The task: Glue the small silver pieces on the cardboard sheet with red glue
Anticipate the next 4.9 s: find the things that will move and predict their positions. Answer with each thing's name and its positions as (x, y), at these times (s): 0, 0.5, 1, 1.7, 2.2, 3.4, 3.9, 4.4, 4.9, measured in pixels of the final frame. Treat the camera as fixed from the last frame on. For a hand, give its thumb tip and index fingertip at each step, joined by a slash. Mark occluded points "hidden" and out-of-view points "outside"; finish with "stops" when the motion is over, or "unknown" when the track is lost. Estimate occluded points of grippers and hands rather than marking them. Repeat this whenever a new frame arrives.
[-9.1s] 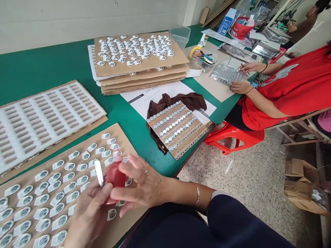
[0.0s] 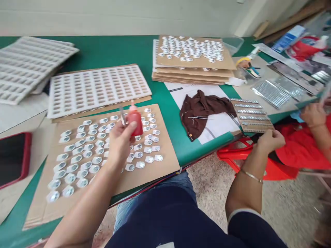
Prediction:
red glue squeeze bottle: (135, 123) (153, 134) (196, 126) (183, 132) (175, 137) (163, 147) (163, 147) (164, 146) (164, 145)
metal tweezers: (123, 118) (142, 128) (123, 179) (144, 194) (148, 186) (165, 188) stops
small cardboard with rows of silver pieces: (229, 112) (244, 114) stops
left hand: (135, 123)/(132, 123) (153, 131)/(148, 138) (136, 175)/(143, 168) (155, 183)/(158, 176) (156, 175)/(159, 168) (161, 178)/(164, 171) stops

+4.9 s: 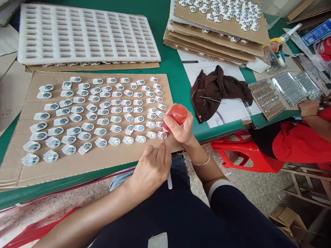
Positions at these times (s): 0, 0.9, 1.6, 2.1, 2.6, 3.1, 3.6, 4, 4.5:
red glue squeeze bottle: (175, 116) (179, 118) (198, 140) (194, 141) (192, 140) (191, 142) (192, 143) (192, 141) (192, 139)
metal tweezers: (167, 165) (166, 164) (144, 140) (142, 139) stops
left hand: (164, 154)/(168, 147) (164, 153)/(169, 147) (159, 139)/(162, 139) stops
right hand: (164, 117)/(168, 120) (167, 121)/(172, 122) (192, 143)/(201, 127) (187, 142)/(190, 136) (185, 141)/(189, 134) (183, 144)/(187, 136) (183, 143)/(187, 135) (184, 141)/(187, 135) (185, 140)/(186, 134)

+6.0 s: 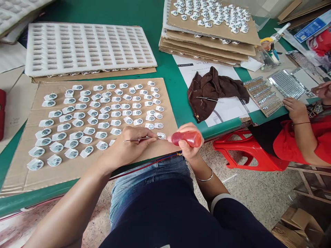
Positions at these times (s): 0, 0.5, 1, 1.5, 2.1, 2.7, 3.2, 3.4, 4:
red glue squeeze bottle: (186, 139) (188, 135) (190, 133) (200, 120) (198, 99) (177, 103) (174, 103) (164, 111) (156, 118)
metal tweezers: (140, 139) (139, 139) (139, 139) (92, 155) (129, 162) (131, 160) (135, 163) (144, 166) (149, 166)
left hand: (156, 140)/(158, 139) (155, 139)/(159, 138) (156, 138)/(160, 137) (124, 143)/(125, 138) (142, 153)/(147, 148) (144, 150)/(149, 144) (144, 151)/(151, 145) (145, 154)/(154, 146) (146, 154)/(154, 147)
right hand: (178, 142)/(180, 133) (182, 136)/(182, 131) (188, 130)/(187, 129) (212, 110)/(198, 117) (207, 88)/(194, 95) (183, 93)/(173, 98) (174, 95)/(168, 96) (156, 107)/(159, 106) (144, 120)/(150, 118)

